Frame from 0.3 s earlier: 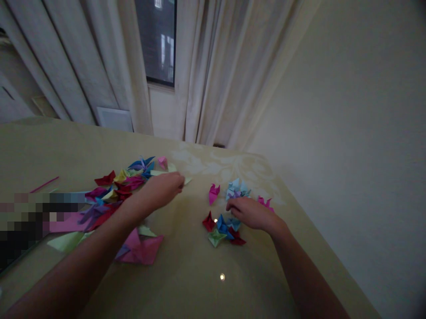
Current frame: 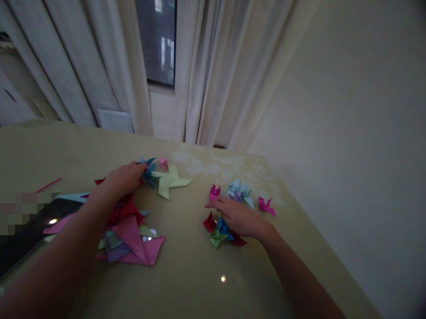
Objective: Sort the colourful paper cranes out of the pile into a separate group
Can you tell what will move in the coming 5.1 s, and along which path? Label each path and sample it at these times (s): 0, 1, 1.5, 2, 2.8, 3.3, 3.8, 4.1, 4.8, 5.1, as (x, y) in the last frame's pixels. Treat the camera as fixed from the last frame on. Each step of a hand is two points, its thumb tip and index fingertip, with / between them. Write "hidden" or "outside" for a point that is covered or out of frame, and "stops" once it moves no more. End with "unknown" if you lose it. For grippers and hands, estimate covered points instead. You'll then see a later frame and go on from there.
pale green paper pinwheel: (170, 180) (170, 180) (170, 180) (170, 180) (182, 198) (164, 189) stops
magenta paper crane: hidden (212, 188) (225, 178) (223, 181) stops
blue paper crane: (149, 175) (160, 181) (165, 184) (179, 184) (221, 206) (225, 211) stops
small light green origami: hidden hidden hidden (137, 174) (137, 174) (168, 182) (211, 194) (221, 199) (257, 249) (260, 248)
pink paper airplane: (150, 251) (150, 251) (150, 251) (150, 251) (150, 251) (150, 251) (150, 251) (150, 251) (150, 251) (160, 263)
left hand: (144, 178)/(145, 176) (194, 184)/(197, 175) (162, 188)/(163, 189) (181, 189)/(181, 186) (180, 210)/(188, 206) (136, 179)/(140, 175) (203, 198)/(210, 191) (221, 205)/(221, 197) (241, 289)/(253, 252) (168, 248)/(174, 230)
right hand: (224, 213)/(206, 209) (218, 191)/(217, 191) (229, 181)/(228, 181) (222, 186)/(220, 183) (228, 205)/(223, 209) (227, 201)/(220, 203) (216, 198)/(215, 187) (222, 196)/(220, 196) (260, 234)/(260, 237) (262, 232)/(259, 230)

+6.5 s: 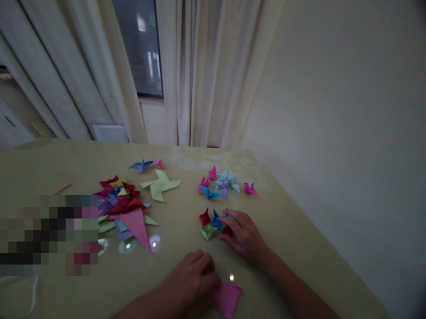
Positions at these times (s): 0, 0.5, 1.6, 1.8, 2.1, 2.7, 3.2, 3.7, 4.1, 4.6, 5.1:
pink paper airplane: (223, 295) (190, 298) (190, 269) (190, 269) (190, 269) (190, 269) (190, 269) (190, 269) (190, 269) (190, 269) hidden
pink paper airplane: (136, 226) (137, 220) (211, 247) (211, 260) (201, 274) (197, 279) (193, 274) (197, 269) (200, 266) stops
red paper crane: (127, 205) (127, 205) (127, 205) (127, 205) (127, 205) (127, 205) (145, 204) (208, 246) (233, 192) stops
red paper airplane: hidden hidden (147, 200) (147, 200) (147, 200) (147, 200) (147, 200) (147, 200) (145, 207) (185, 217) (193, 248)
left hand: (216, 307)/(219, 293) (147, 232)/(151, 217) (195, 261)/(201, 261) (192, 261)/(198, 265) (176, 243)/(181, 235) (154, 221)/(151, 224) (146, 217)/(151, 209) (192, 263)/(203, 243) (142, 222)/(148, 211) (173, 233)/(182, 230) (154, 222)/(157, 211)
right hand: (221, 236)/(219, 218) (192, 311)/(204, 295) (225, 246)/(225, 234) (222, 266)/(218, 260) (211, 293)/(215, 292) (205, 300)/(225, 295) (214, 287)/(211, 279) (220, 252)/(215, 246) (246, 207)/(247, 195) (221, 245)/(218, 217) (220, 252)/(216, 253)

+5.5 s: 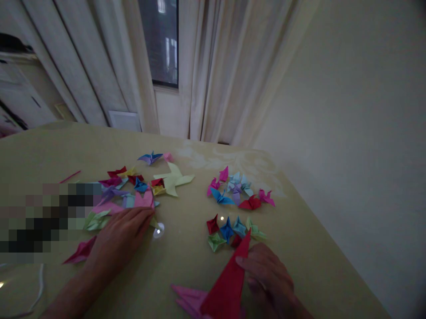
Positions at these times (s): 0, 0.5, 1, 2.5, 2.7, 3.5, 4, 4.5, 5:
red paper airplane: (228, 284) (202, 271) (197, 299) (191, 307) stops
pink paper airplane: (140, 204) (158, 230) (188, 235) (228, 281) (221, 282) (205, 285) (195, 287) (195, 287) hidden
light blue paper airplane: (132, 218) (132, 218) (132, 218) (137, 215) (134, 214) (229, 274) (223, 288) (202, 299) (218, 307)
pink paper airplane: (115, 209) (115, 209) (115, 209) (115, 209) (115, 209) (115, 209) (129, 215) (132, 227) (189, 283)
left hand: (149, 218)/(154, 211) (143, 216)/(146, 213) (178, 238)/(178, 231) (145, 217)/(138, 201) (142, 210)/(140, 195) unknown
right hand: (251, 281)/(238, 266) (216, 298)/(207, 285) outside/(210, 295) (237, 298)/(226, 286) unknown

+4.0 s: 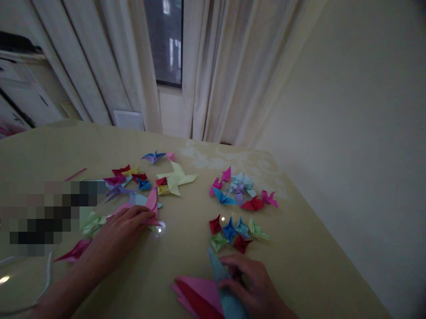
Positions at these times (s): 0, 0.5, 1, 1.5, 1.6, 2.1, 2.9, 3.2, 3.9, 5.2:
pale green paper pinwheel: (177, 178) (177, 178) (177, 178) (177, 178) (177, 178) (177, 178) (177, 178) (177, 178) (177, 178) (196, 148)
light blue paper airplane: (226, 288) (205, 298) (222, 307) (195, 297) (195, 297) (195, 297) (195, 297) (195, 297) (195, 297) hidden
pink paper airplane: (133, 213) (137, 224) (194, 282) (212, 288) (208, 291) (197, 288) hidden hidden hidden hidden
pink paper airplane: (152, 200) (152, 200) (152, 200) (152, 200) (151, 204) (157, 200) (199, 291) (195, 289) hidden hidden
purple paper airplane: (129, 227) (129, 227) (129, 227) (129, 227) hidden hidden hidden (132, 216) (211, 288) hidden
yellow square origami: (162, 189) (162, 189) (162, 189) (162, 189) (162, 189) (179, 197) (206, 237) stops
dark red square origami: (161, 182) (161, 182) (161, 182) (161, 182) (161, 182) (175, 182) (229, 217) stops
left hand: (147, 219)/(156, 215) (137, 214)/(137, 204) (192, 251)/(194, 234) (174, 233)/(180, 221) (157, 219)/(161, 205) (151, 209)/(150, 206) (155, 221)/(156, 210) (130, 215)/(132, 206) (189, 223)/(193, 213) (194, 150)/(194, 147)
right hand: (220, 285)/(215, 261) (208, 316)/(205, 280) outside/(203, 281) (214, 298)/(216, 292) (210, 304)/(210, 297) (208, 311)/(203, 304) (218, 288)/(208, 281) (214, 284)/(210, 282) (217, 287)/(214, 282) (203, 285)/(208, 282)

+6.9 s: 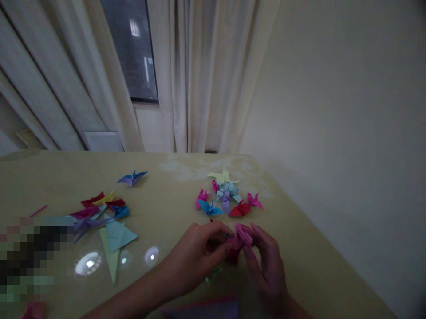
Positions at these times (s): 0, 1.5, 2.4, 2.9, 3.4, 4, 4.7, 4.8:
small pink origami: (242, 236) (250, 224) stops
pale yellow paper crane: (107, 198) (107, 198) (107, 198) (135, 190) (170, 179) (198, 214) (197, 220) (199, 225)
blue square origami: (121, 212) (121, 212) (121, 212) (121, 212) (121, 212) (126, 206) (179, 221) (187, 246)
left hand: (240, 246)/(243, 250) (160, 187)/(163, 184) (164, 189)/(170, 182) (117, 199)/(118, 198) (164, 178)/(168, 176) (120, 211)/(126, 205) (168, 218)/(180, 209) (155, 208)/(166, 200)
right hand: (247, 249)/(250, 228) (258, 220)/(254, 219) (256, 223)/(252, 221) (254, 224)/(250, 222) (253, 225)/(250, 223) (243, 229)/(239, 227) (200, 226)/(200, 226) (203, 227)/(204, 227)

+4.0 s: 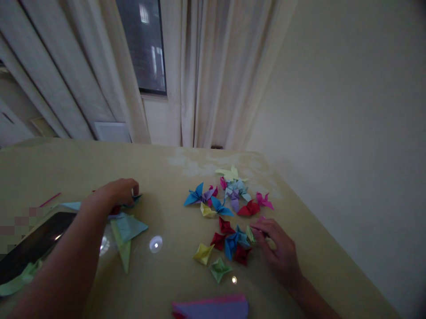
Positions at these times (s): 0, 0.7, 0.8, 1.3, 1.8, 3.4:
pale yellow paper crane: (208, 211) (205, 216) (207, 222) (208, 220) (218, 247) (218, 257)
blue square origami: (135, 198) (190, 218) (198, 244) stops
small magenta origami: hidden hidden hidden hidden (180, 214) (203, 229)
left hand: (129, 202)/(135, 196) (179, 214)/(191, 205) (166, 202)/(175, 195) (118, 204)/(124, 198) (172, 201)/(178, 193) (118, 207)/(117, 202)
right hand: (255, 230)/(250, 227) (208, 222)/(208, 222) (211, 224)/(212, 224) (211, 222)/(211, 223) (224, 245)/(224, 243) (222, 251)/(224, 244)

